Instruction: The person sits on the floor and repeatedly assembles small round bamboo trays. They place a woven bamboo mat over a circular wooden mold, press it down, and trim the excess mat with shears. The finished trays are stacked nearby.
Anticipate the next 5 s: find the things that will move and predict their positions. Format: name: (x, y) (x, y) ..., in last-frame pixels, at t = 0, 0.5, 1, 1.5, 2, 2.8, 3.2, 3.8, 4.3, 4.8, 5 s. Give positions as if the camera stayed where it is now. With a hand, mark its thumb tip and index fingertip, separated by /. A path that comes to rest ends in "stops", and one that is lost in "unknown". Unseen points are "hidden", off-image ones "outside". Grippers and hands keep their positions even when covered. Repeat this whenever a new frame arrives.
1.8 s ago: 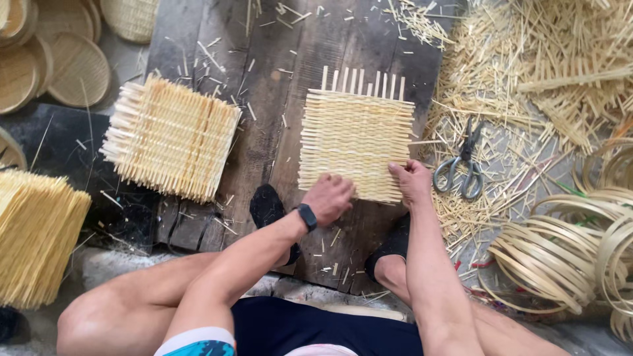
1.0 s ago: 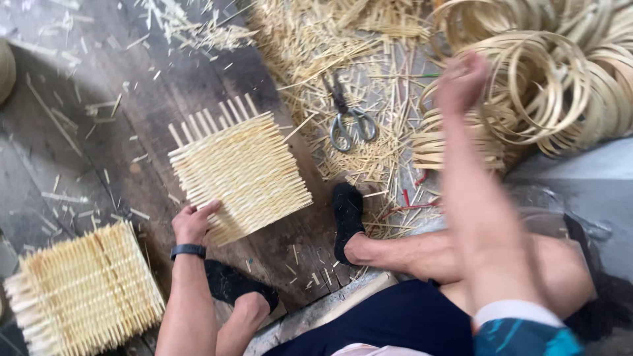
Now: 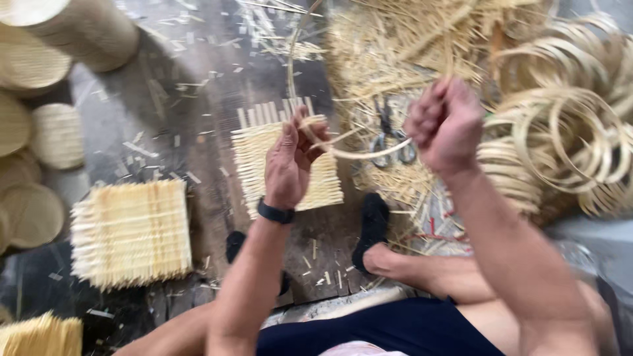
woven bamboo mat: (282, 163) (282, 163) (282, 163) (282, 163) (282, 163) (282, 163) (282, 163) (282, 163) (282, 163) (282, 145) (284, 148)
bamboo hoop: (368, 74) (315, 172) (316, 178) (262, 125) (277, 165) (287, 160) (285, 160) (285, 162) (285, 162) (274, 150) (274, 150)
left hand: (285, 134)/(304, 119) (289, 148)/(301, 157) (263, 117)/(289, 158) (206, 135)/(222, 141) (225, 142)/(228, 160) (253, 169)/(250, 169) (250, 170)/(247, 171) (254, 181)/(248, 181) (256, 181)/(249, 181) (299, 140)/(305, 120) (294, 133)/(298, 116)
right hand: (463, 74)/(444, 94) (306, 136)/(302, 124) (292, 143)/(290, 132) (325, 91)/(314, 108) (317, 118)/(327, 142) (322, 147)/(326, 140) (322, 150)/(324, 143) (319, 146)/(322, 141) (318, 149)/(322, 143) (287, 208)/(278, 185) (292, 206)/(278, 184)

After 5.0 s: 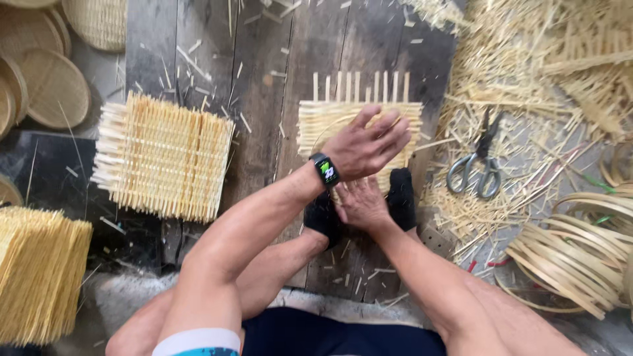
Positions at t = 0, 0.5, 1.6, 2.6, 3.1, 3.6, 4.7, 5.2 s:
woven bamboo mat: (356, 133) (357, 152) (359, 163) (397, 139) (370, 145) (368, 136) (385, 146) (392, 163)
bamboo hoop: (358, 155) (357, 158) (360, 161) (401, 152) (378, 153) (374, 139) (391, 149) (399, 166)
round wooden mold: hidden hidden hidden hidden (368, 146) (365, 141) (384, 148) (391, 163)
metal shears: (479, 158) (479, 158) (479, 158) (479, 158) (479, 158) (479, 158) (477, 195) (444, 170)
left hand: (392, 145)/(410, 130) (353, 122)/(350, 112) (329, 132)/(317, 127) (388, 142)/(374, 121) (338, 185)/(343, 175) (303, 162)/(304, 151) (408, 166)/(395, 127) (410, 168)/(379, 145)
right hand: (338, 203)/(334, 174) (369, 135)/(367, 124) (332, 122)/(340, 121) (536, 166)/(543, 169) (360, 185)/(382, 131) (361, 167)/(361, 114) (458, 206)/(479, 205) (450, 179)/(464, 182)

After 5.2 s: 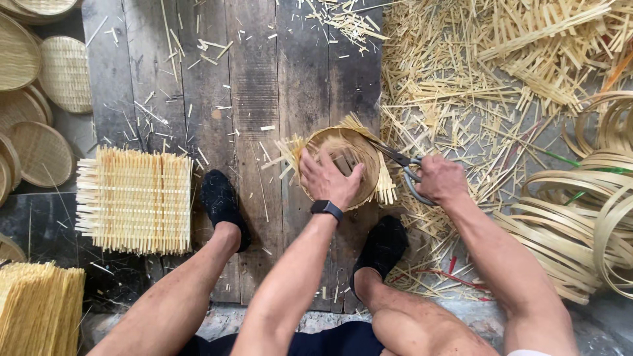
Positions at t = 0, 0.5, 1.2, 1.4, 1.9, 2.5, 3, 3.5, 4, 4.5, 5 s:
round wooden mold: (341, 165) (342, 164) (341, 168) (346, 169) (346, 168) (347, 173) (344, 178) stops
metal shears: (405, 163) (407, 158) (403, 159) (391, 156) (405, 159) (390, 156) (398, 159) (400, 157) (396, 161) (384, 152) (449, 165)
left hand: (360, 166)/(327, 150) (361, 179)/(348, 157) (353, 188)/(330, 142) (356, 191)/(338, 144) (356, 193)/(330, 141) (339, 193)/(336, 147) (334, 197)/(346, 152) (348, 196)/(327, 149) (340, 207)/(349, 153) (350, 202)/(352, 153) (339, 199)/(355, 160)
right hand: (411, 171)/(427, 172) (409, 160)/(422, 158) (410, 163)/(423, 159) (401, 160)/(417, 158) (410, 162)/(423, 160) (397, 168)/(424, 175) (408, 159)/(417, 157) (398, 163)/(420, 161) (397, 168)/(420, 157) (399, 160)/(414, 150) (437, 169)/(444, 173)

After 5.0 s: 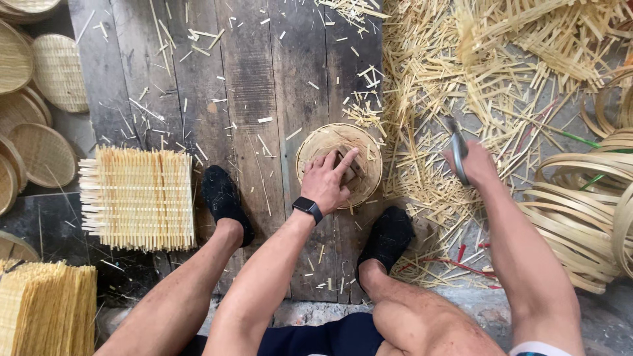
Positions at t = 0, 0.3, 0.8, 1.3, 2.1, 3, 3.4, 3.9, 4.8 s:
woven bamboo mat: (339, 165) (339, 165) (339, 166) (349, 176) (347, 174) (347, 151) (337, 155) (265, 66) hidden
bamboo hoop: (339, 165) (339, 165) (339, 166) (349, 176) (347, 174) (349, 155) (341, 157) (265, 66) hidden
round wooden mold: (342, 165) (343, 166) (346, 173) (346, 173) (347, 174) (357, 173) (359, 174) (376, 165) (302, 152)
metal shears: (458, 148) (457, 175) (444, 120) (448, 126) stops
woven bamboo mat: (137, 198) (137, 198) (137, 198) (137, 198) (137, 198) (137, 198) (137, 198) (137, 198) (132, 183)
left hand: (341, 189)/(356, 148) (340, 189)/(357, 149) (323, 130)/(318, 120) (354, 135)/(352, 134) (314, 156)/(310, 153) (322, 192)/(314, 179) (309, 152)/(316, 152) (241, 113)/(257, 110) (194, 188)/(170, 186)
right hand: (445, 153)/(453, 157) (437, 185)/(444, 186) (432, 146)/(446, 134) (383, 163)/(388, 164) (387, 174)/(387, 174) (360, 185)/(387, 158) (372, 180)/(378, 158) (416, 178)/(406, 159) (357, 164)/(355, 156)

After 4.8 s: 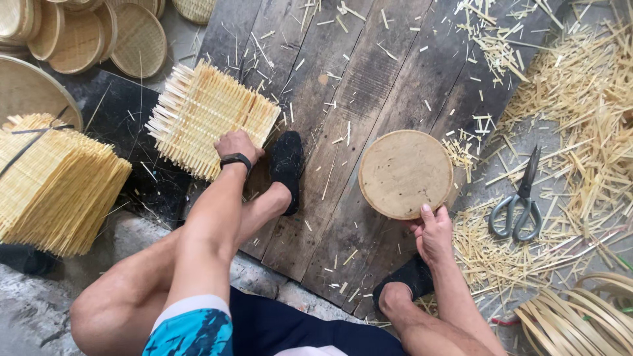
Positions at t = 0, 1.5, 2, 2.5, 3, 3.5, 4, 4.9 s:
woven bamboo mat: (214, 119) (376, 179) (407, 187) stops
bamboo hoop: hidden hidden outside (493, 205) (426, 264) (426, 289) (426, 229) (408, 216)
left hand: (260, 150)/(239, 137) (338, 176)/(333, 169) (385, 170)/(387, 144) (392, 164)/(427, 176) (406, 185)/(425, 187) (420, 176)/(405, 221) (402, 161)/(414, 179) (377, 149)/(366, 167)
right hand: (425, 205)/(424, 196) (530, 273)/(590, 290) outside (605, 192)/(572, 194) (432, 206)/(451, 196) (410, 215)/(421, 219) (480, 192)/(482, 183) (480, 190)/(480, 221)

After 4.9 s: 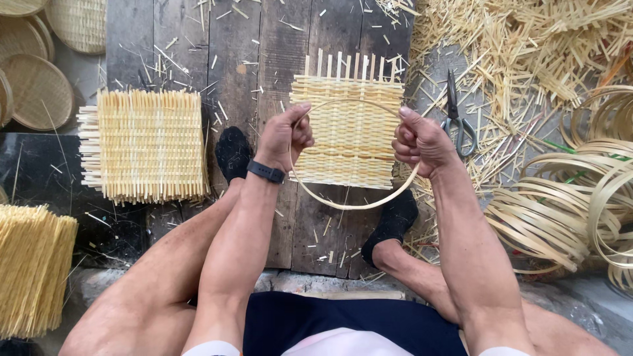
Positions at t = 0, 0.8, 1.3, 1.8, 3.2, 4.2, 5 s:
woven bamboo mat: (346, 131) (346, 131) (346, 131) (346, 131) (344, 137) (344, 138) (380, 106)
bamboo hoop: (354, 154) (342, 137) (343, 137) (344, 139) (344, 142) (345, 144) (374, 109)
left hand: (305, 104)/(301, 123) (299, 131)/(295, 129) (301, 130)/(295, 129) (300, 130)/(296, 130) (346, 90)/(334, 99) (309, 116)/(308, 119) (362, 119)/(362, 109)
right hand: (404, 108)/(413, 134) (385, 137)/(390, 131) (386, 138)/(391, 133) (387, 139)/(391, 136) (366, 100)/(365, 107) (316, 100)/(335, 101) (490, 95)/(497, 117)

